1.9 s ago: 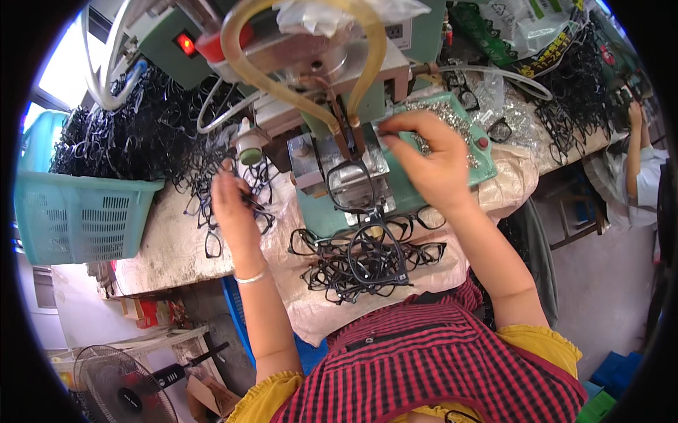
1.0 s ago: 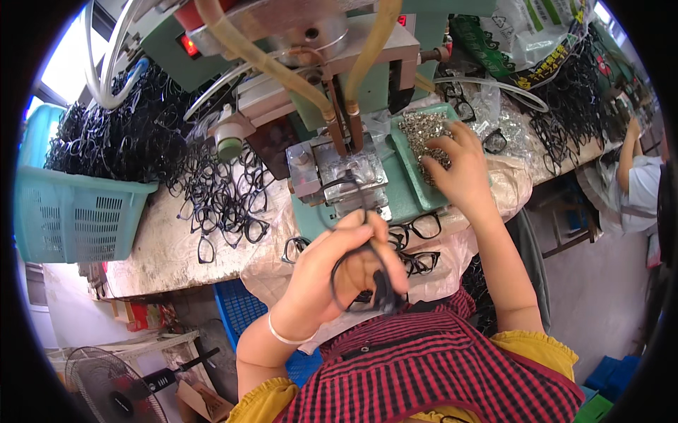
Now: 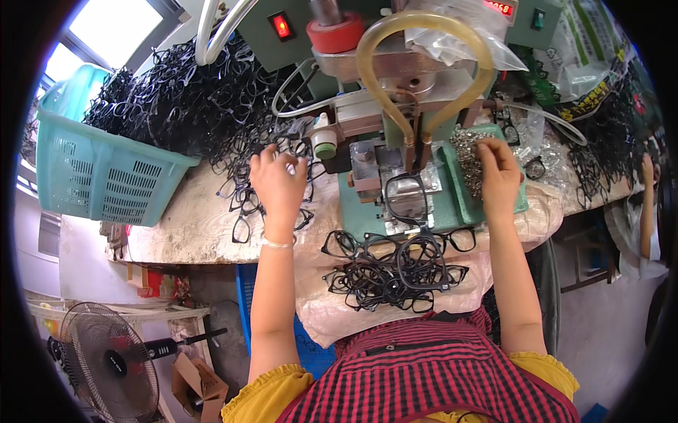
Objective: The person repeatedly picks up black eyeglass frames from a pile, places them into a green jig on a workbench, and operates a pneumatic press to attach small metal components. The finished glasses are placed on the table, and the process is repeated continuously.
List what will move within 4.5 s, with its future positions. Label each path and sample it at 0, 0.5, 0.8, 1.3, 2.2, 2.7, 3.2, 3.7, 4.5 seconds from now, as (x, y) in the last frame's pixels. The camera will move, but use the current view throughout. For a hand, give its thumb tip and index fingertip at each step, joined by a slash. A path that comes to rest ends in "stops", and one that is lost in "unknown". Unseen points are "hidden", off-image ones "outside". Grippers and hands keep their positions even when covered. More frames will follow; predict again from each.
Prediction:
black eyeglass frame: hidden (229, 188) (253, 200) (318, 212) (417, 234) (417, 234) (417, 234) hidden hidden
black eyeglass frame: hidden hidden hidden hidden (237, 220) (239, 213) (297, 212) (405, 215) (416, 234)
left hand: (297, 166)/(288, 165) (219, 180)/(230, 190) (247, 190)/(251, 195) (329, 206)/(338, 190) (240, 227)/(235, 224) (228, 220)/(240, 223) (290, 198)/(298, 205) (433, 275)/(415, 277) (371, 279)/(349, 257)
right hand: (482, 149)/(479, 145) (500, 196)/(499, 187) (430, 168)/(440, 140) (433, 191)/(438, 147) (496, 164)/(494, 159) (513, 190)/(515, 183) (430, 165)/(437, 137) (420, 177)/(430, 135) (496, 176)/(499, 172)

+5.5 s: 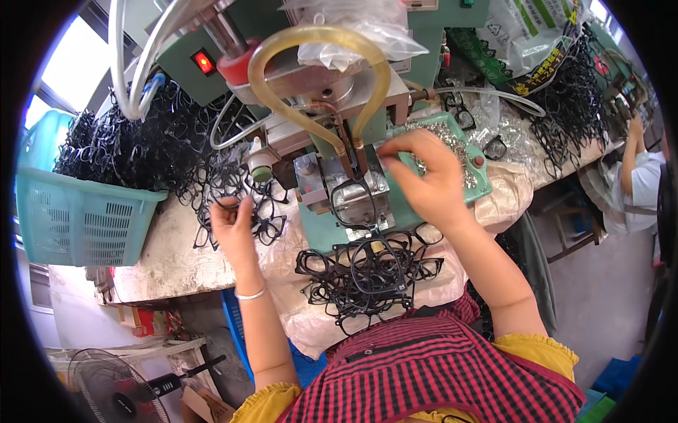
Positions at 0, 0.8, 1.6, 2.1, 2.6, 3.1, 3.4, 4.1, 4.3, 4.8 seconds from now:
black eyeglass frame: (228, 211) (286, 237) (367, 236) (367, 236) (367, 236) hidden hidden hidden hidden hidden
black eyeglass frame: hidden hidden hidden (242, 219) (225, 212) (202, 183) (225, 215) (236, 217) (225, 174) (361, 227)
left hand: (243, 201)/(235, 202) (302, 223)/(304, 215) (209, 234)/(194, 217) (247, 224)/(254, 214) (225, 212)/(229, 206) (189, 212)/(193, 186) (205, 234)/(210, 212) (223, 228)/(228, 206) (212, 194)/(213, 173) (372, 243)/(377, 233)
right hand: (393, 167)/(390, 152) (394, 175)/(391, 150) (459, 148)/(456, 144) (467, 173)/(467, 164) (374, 168)/(377, 150) (370, 165)/(371, 142) (435, 162)/(439, 155) (363, 171)/(368, 145) (356, 177)/(366, 137) (447, 152)/(450, 137)

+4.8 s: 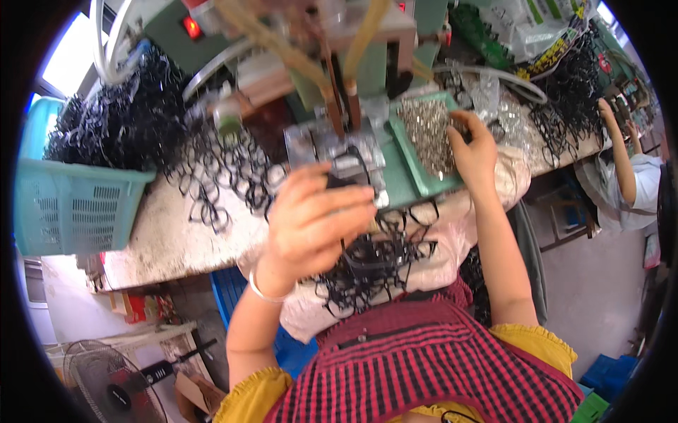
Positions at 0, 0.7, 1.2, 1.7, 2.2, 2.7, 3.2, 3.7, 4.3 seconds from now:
black eyeglass frame: (355, 201) (351, 254) stops
bunch of black eyeglass frames: (369, 264) (377, 269) (432, 303) hidden hidden hidden hidden hidden hidden
black eyeglass frame: hidden hidden hidden hidden hidden hidden hidden (203, 184) (214, 205)
left hand: (365, 219)/(372, 208) (352, 281)/(341, 259) (424, 301)/(418, 286) (412, 269)/(407, 255) (391, 302)/(389, 296) (237, 135)/(243, 111) (227, 199)/(231, 181) (198, 181)/(200, 173) (185, 196)/(205, 183)
right hand: (446, 131)/(449, 115) (448, 130)/(446, 118) (469, 159)/(468, 149) (402, 139)/(403, 113) (361, 156)/(368, 115) (347, 144)/(356, 100) (445, 243)/(443, 239) (422, 235)/(423, 230) (423, 232)/(424, 224)

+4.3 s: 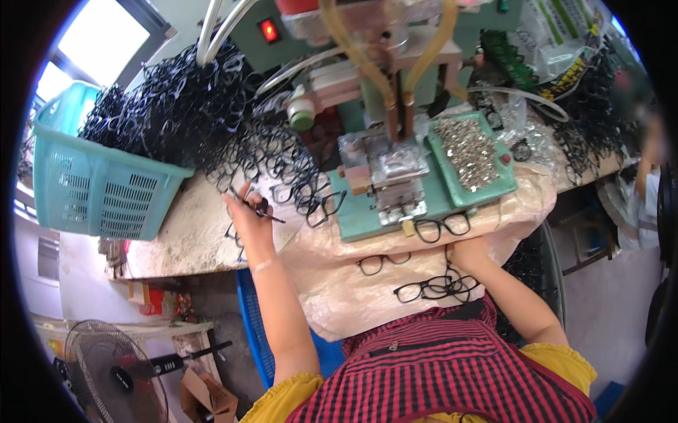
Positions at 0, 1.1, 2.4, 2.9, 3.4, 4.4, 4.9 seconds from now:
black eyeglass frame: (252, 205) (414, 211) (404, 215) hidden hidden hidden hidden
black eyeglass frame: hidden hidden (272, 181) (273, 133) (300, 156) (412, 205) (412, 205)
left hand: (225, 193)/(245, 183) (404, 205)/(417, 218) (269, 180)/(272, 178) (266, 146)/(265, 134) (310, 165)/(315, 157) (235, 227)/(249, 200) (250, 209)/(266, 182)
right hand: (453, 248)/(454, 240) (481, 132)/(479, 127) (422, 147)/(426, 128) (398, 153)/(408, 119) (411, 163)/(416, 123) (477, 154)/(479, 150) (480, 163)/(480, 157)

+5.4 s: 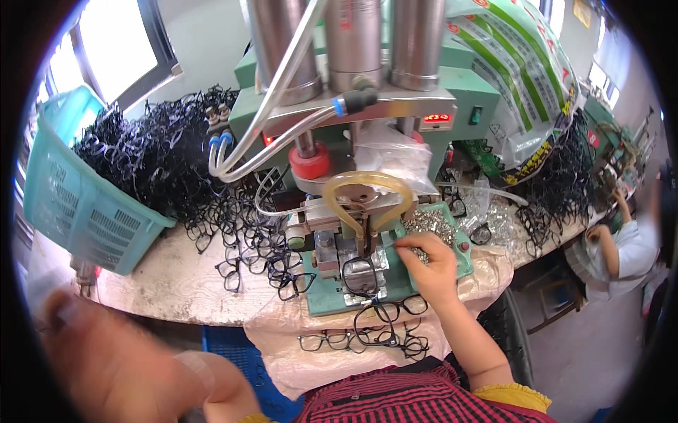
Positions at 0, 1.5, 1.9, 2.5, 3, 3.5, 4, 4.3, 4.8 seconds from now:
black eyeglass frame: hidden hidden hidden (290, 285) (246, 286) (352, 291) (364, 296) (369, 302) (369, 302)
right hand: (407, 250)/(406, 245) (434, 248)/(437, 244) (430, 247)/(434, 241) (446, 256)/(446, 252) (378, 248)/(386, 229) (399, 259)/(396, 241) (446, 245)/(449, 240) (445, 232)/(446, 226) (455, 252)/(458, 247)

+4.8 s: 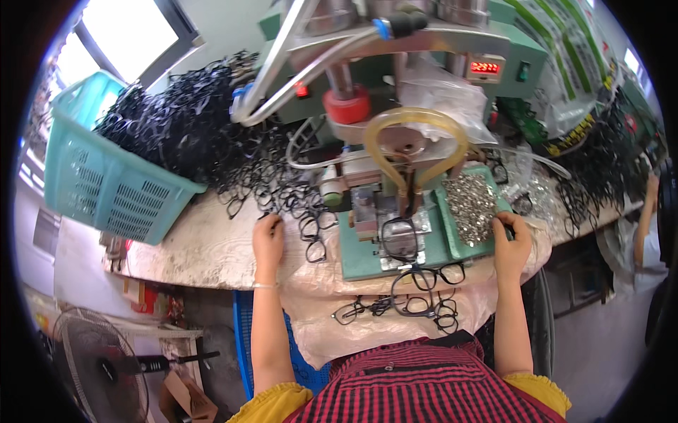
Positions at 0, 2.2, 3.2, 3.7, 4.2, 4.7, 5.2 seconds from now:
black eyeglass frame: hidden hidden (282, 218) (395, 257) (410, 264) stops
left hand: (278, 222)/(275, 216) (293, 177)/(263, 160) (281, 223)/(283, 214) (389, 272)/(403, 264) (405, 281)/(412, 267) (308, 177)/(270, 151) (299, 210)/(300, 199)
right hand: (498, 221)/(501, 216) (481, 191)/(481, 182) (417, 211)/(429, 187) (460, 216)/(463, 205) (463, 208)/(464, 204) (466, 197)/(466, 190) (486, 225)/(485, 220)

